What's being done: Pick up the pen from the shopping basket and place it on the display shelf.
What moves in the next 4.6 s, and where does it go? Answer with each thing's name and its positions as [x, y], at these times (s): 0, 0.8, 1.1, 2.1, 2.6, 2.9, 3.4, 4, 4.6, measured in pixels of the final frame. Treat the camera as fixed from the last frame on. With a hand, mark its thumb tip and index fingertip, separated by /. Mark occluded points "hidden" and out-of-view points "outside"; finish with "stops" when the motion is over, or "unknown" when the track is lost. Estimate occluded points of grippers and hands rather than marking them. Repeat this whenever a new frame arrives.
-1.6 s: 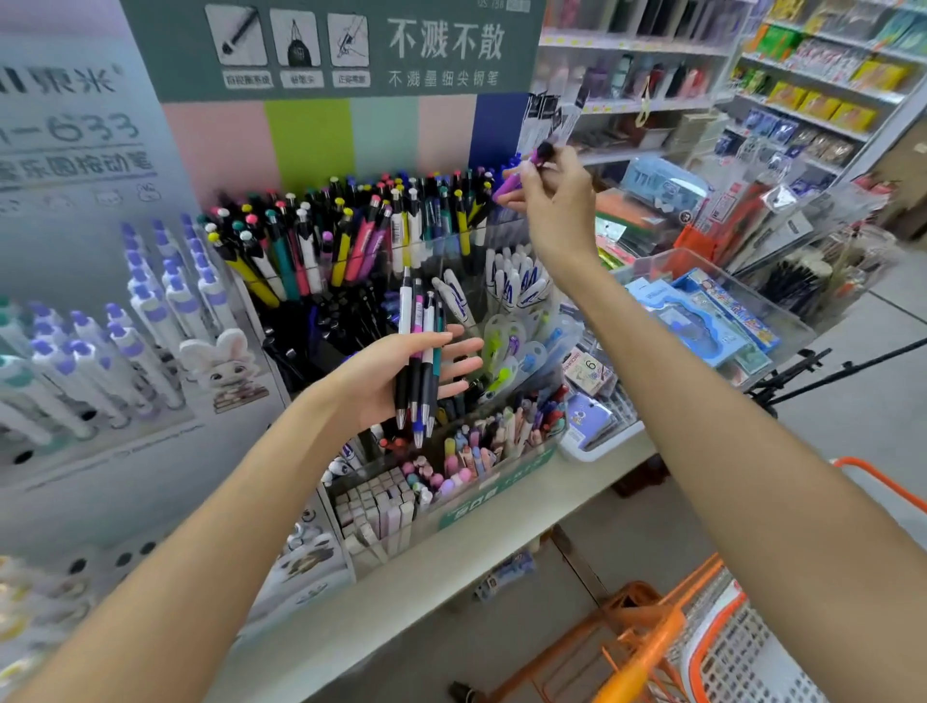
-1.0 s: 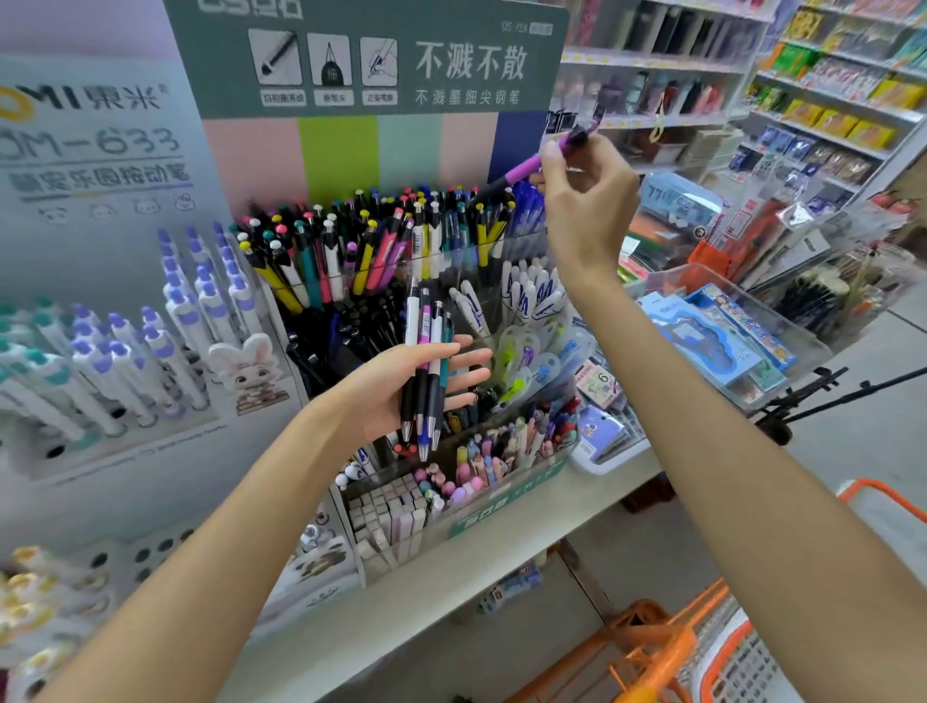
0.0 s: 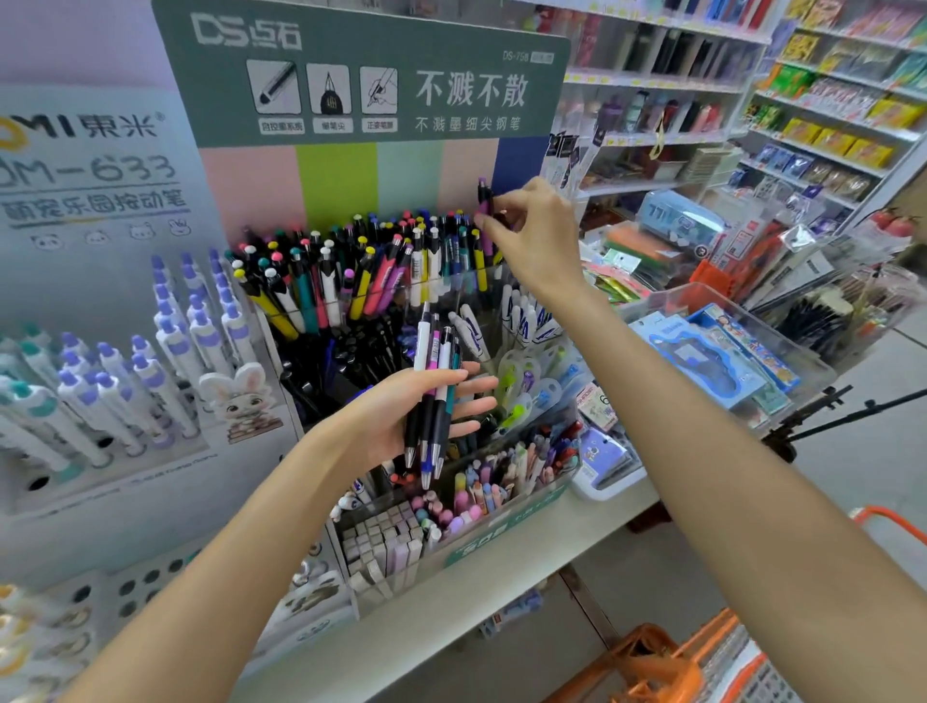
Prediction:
purple pen with black grip: [485, 228] [483, 239] [503, 245] hidden hidden hidden hidden hidden hidden
teal pen with black grip: [450, 399] [451, 403] [448, 401] [414, 409] [502, 242] [472, 233] [447, 254] hidden hidden
white pen with black grip: [442, 399] [441, 408] [437, 407] [399, 416] [394, 420] [394, 411] [401, 403] [408, 403] [481, 255]
translucent blue pen: [429, 431] [428, 440] [424, 439] [390, 451] [378, 453] [379, 447] [385, 421] [389, 425] [367, 426]
purple pen with black grip: [432, 388] [431, 393] [427, 393] [381, 405] [379, 417] [379, 407] [381, 396] [391, 392] [367, 414]
white pen with black grip: [419, 383] [418, 389] [414, 388] [366, 406] [359, 402] [359, 395] [368, 392] [377, 395] [346, 392]
left hand: [465, 376]/[485, 368] [466, 382]/[485, 377] [462, 379]/[482, 374] [426, 392]/[447, 378] [412, 390]/[439, 377] [412, 386]/[437, 372] [421, 377]/[446, 363] [433, 374]/[450, 372] [393, 363]/[424, 373]
right hand: [474, 215]/[484, 209] [492, 216]/[470, 215] [502, 202]/[501, 208] [428, 354]/[416, 371] [539, 221]/[533, 224] [489, 208]/[488, 210] [452, 243]/[452, 215] [404, 339]/[408, 373] [535, 231]/[514, 236]

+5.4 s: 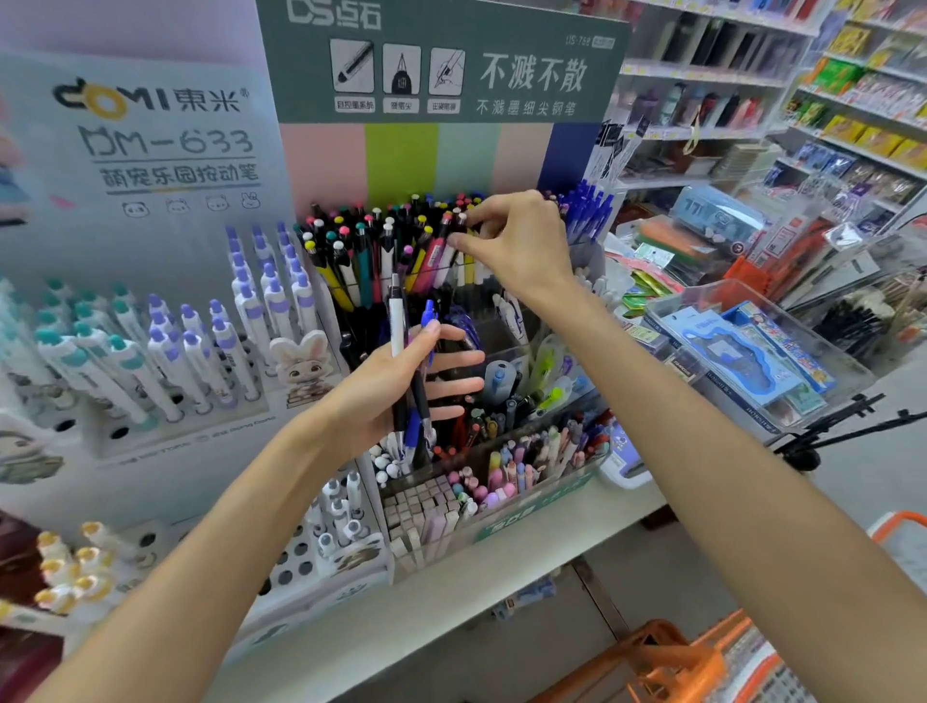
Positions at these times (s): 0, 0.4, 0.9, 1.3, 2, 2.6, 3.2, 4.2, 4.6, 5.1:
translucent blue pen: [419, 381] [437, 371] [565, 301] [643, 224] [574, 213] [586, 218] hidden hidden hidden hidden
purple pen with black grip: [416, 370] [433, 342] [537, 330] [505, 320] [497, 314] [509, 319] [512, 331] [555, 212] [537, 208] [534, 232]
white pen with black grip: [398, 354] [416, 334] [520, 311] [495, 312] [482, 320] [496, 314] [484, 345] [425, 354] [454, 346] [462, 337]
left hand: [441, 324]/[471, 337] [452, 331]/[484, 338] [559, 294]/[584, 314] [525, 286]/[548, 297] [517, 301]/[537, 311] [528, 301]/[523, 309] [512, 312]/[526, 338] [430, 311]/[461, 321] [459, 300]/[490, 314] [471, 293]/[501, 308]
right hand: [445, 233]/[463, 218] [464, 269]/[468, 296] [596, 274]/[574, 270] [677, 199]/[681, 200] [566, 193]/[583, 185] [600, 214]/[611, 204] [523, 289]/[515, 290] [572, 182]/[579, 174] [533, 181]/[542, 165] [532, 195]/[532, 183]

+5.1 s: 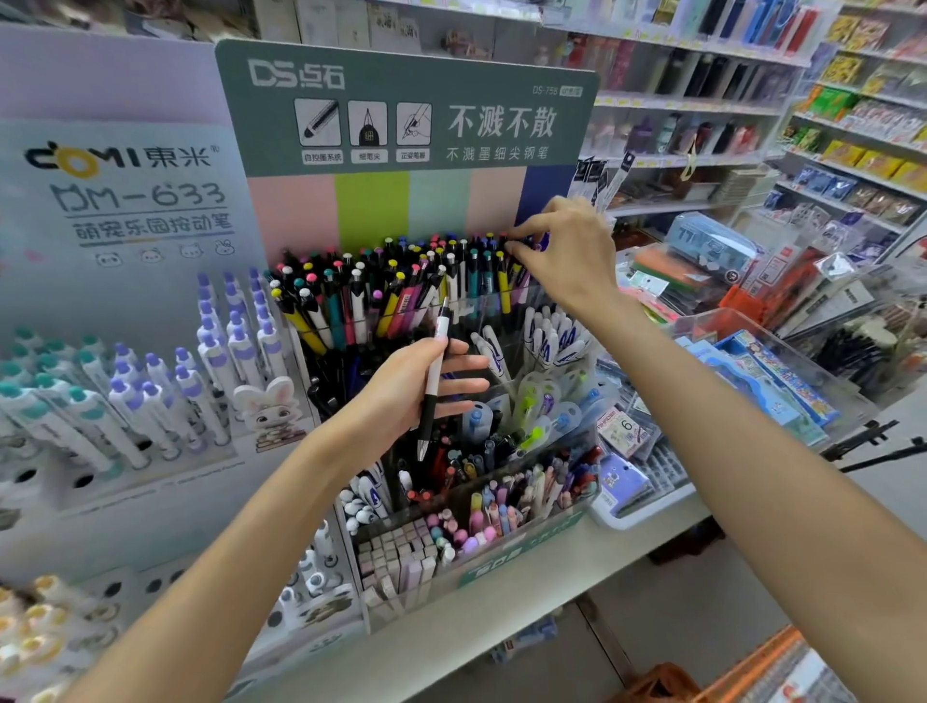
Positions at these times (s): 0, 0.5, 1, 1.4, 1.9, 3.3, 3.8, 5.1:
white pen with black grip: [433, 380] [435, 318] [453, 258] [398, 250] [399, 240] hidden hidden hidden
blue pen with black grip: hidden hidden hidden hidden hidden hidden outside [830, 612]
left hand: [442, 335]/[472, 350] [451, 325]/[448, 308] [385, 308]/[368, 267] [372, 255]/[362, 243] [362, 249]/[362, 238] [472, 358]/[491, 342] [800, 683]/[812, 657] [823, 649]/[844, 636]
right hand: [506, 236]/[507, 224] [435, 267]/[424, 269] [498, 220]/[486, 216] [415, 218]/[413, 200] [409, 190]/[400, 184] [542, 403]/[537, 391] outside outside

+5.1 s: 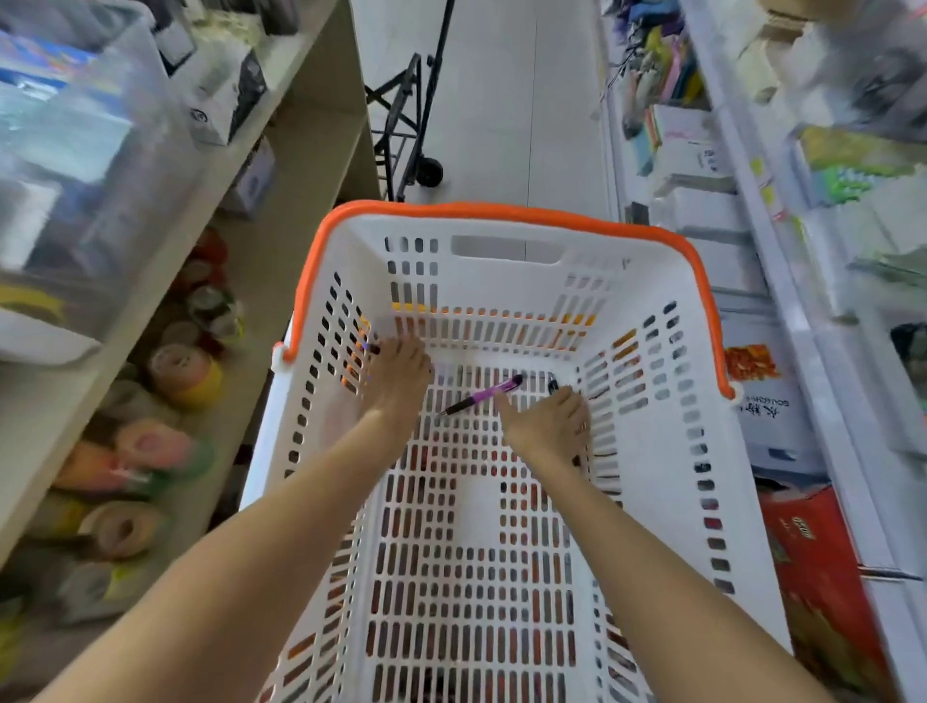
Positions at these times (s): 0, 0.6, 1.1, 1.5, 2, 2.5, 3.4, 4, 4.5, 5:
blue pen with black grip: [372, 348] [396, 386] [415, 419] [399, 448] [453, 524] [480, 608] [487, 498] [419, 620] outside hidden
teal pen with black grip: [561, 406] [471, 449] [473, 427] [472, 469] [519, 516] [563, 611] outside [352, 675] hidden hidden
purple pen with black grip: [482, 394] [473, 401] [464, 425] [458, 456] [506, 477] [518, 544] [493, 618] [344, 616] outside hidden
translucent blue pen: hidden [393, 385] [407, 415] [411, 456] [462, 531] [505, 625] outside [342, 679] hidden hidden
left hand: [397, 387]/[411, 349] [408, 430]/[393, 374] [421, 435]/[403, 455] [415, 446]/[426, 462] [474, 502]/[507, 515] [507, 578]/[547, 571] [507, 663]/[531, 648] [378, 564]/[462, 563] outside unknown
right hand: [500, 392]/[573, 389] [464, 394]/[510, 383] [460, 422]/[485, 413] [454, 458]/[473, 456] [494, 472]/[491, 470] [497, 546]/[501, 536] [519, 396]/[508, 401] outside outside unknown

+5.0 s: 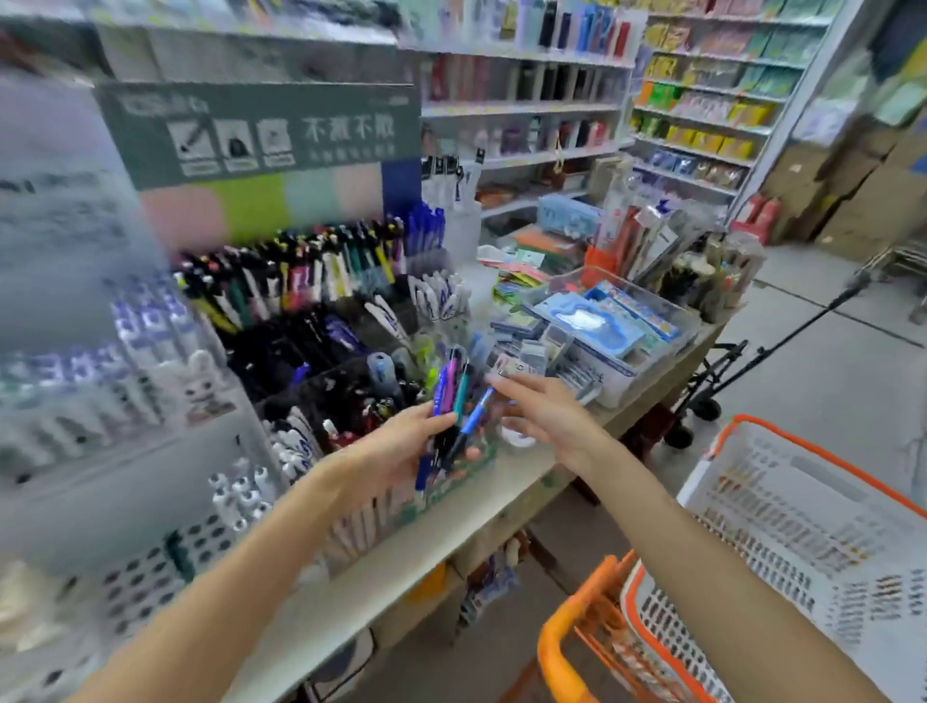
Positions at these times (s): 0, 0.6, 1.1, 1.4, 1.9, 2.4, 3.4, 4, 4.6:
blue pen with black grip: [471, 420] [342, 245] [282, 213] [276, 231] [283, 240] [287, 287] hidden hidden hidden
teal pen with black grip: [458, 406] [298, 367] [291, 360] [281, 351] [279, 351] [294, 340] [243, 249] [232, 268] [239, 278]
purple pen with black grip: [446, 399] [295, 358] [287, 353] [279, 345] [280, 342] [293, 335] [265, 339] [267, 340] [285, 307]
translucent blue pen: [433, 426] [277, 376] [269, 370] [261, 363] [261, 361] [275, 358] [242, 364] [248, 352] [257, 340]
left hand: [457, 415]/[471, 411] [305, 367]/[323, 374] [295, 359]/[318, 367] [286, 349]/[312, 360] [287, 347]/[312, 358] [299, 345]/[323, 343] [273, 345]/[304, 347] [275, 345]/[306, 351] [286, 325]/[315, 316]
right hand: [487, 379]/[483, 389] [378, 228]/[372, 219] [297, 181]/[293, 174] [278, 200]/[277, 193] [278, 206]/[279, 210] [284, 272]/[284, 250] [257, 229]/[264, 223] [231, 249]/[248, 232] [297, 208]/[311, 216]

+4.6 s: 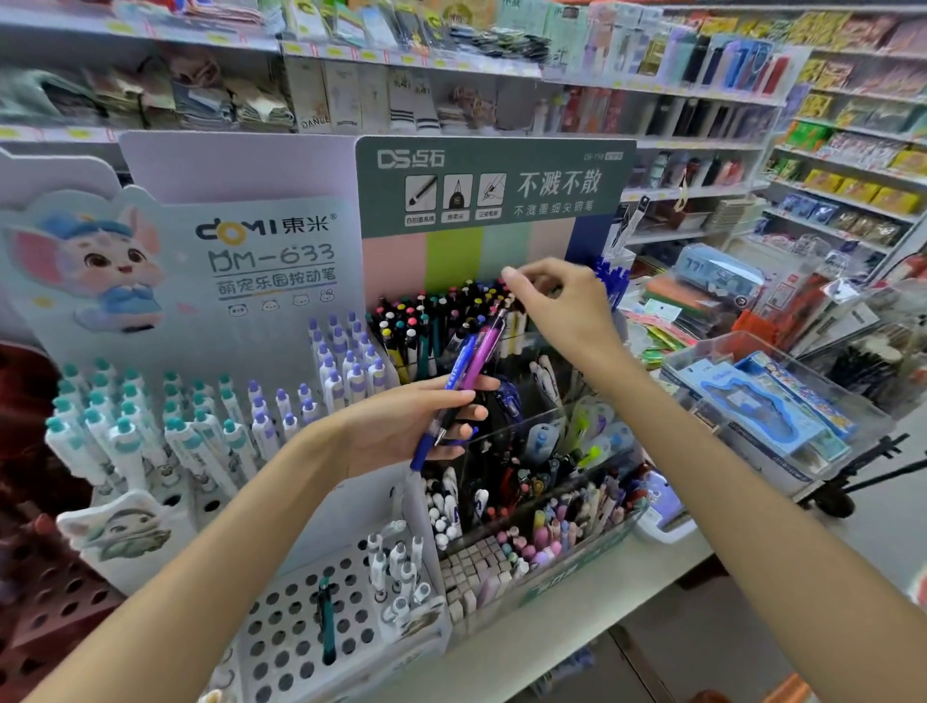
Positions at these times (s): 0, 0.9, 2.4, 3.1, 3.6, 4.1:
purple pen with black grip: [472, 371] [589, 275] [568, 295] [569, 296] [566, 302] [562, 308]
translucent blue pen: [443, 404] [502, 386] [513, 368] [534, 354] [529, 347] [525, 356]
left hand: [477, 394]/[503, 385] [531, 353]/[552, 371] [534, 327]/[552, 348] [541, 329]/[561, 333] [534, 325]/[552, 328] [534, 332]/[549, 336]
right hand: [504, 268]/[509, 274] [600, 257]/[598, 249] [575, 280]/[575, 277] [566, 272]/[569, 270] [565, 282]/[564, 280] [556, 284]/[564, 276]

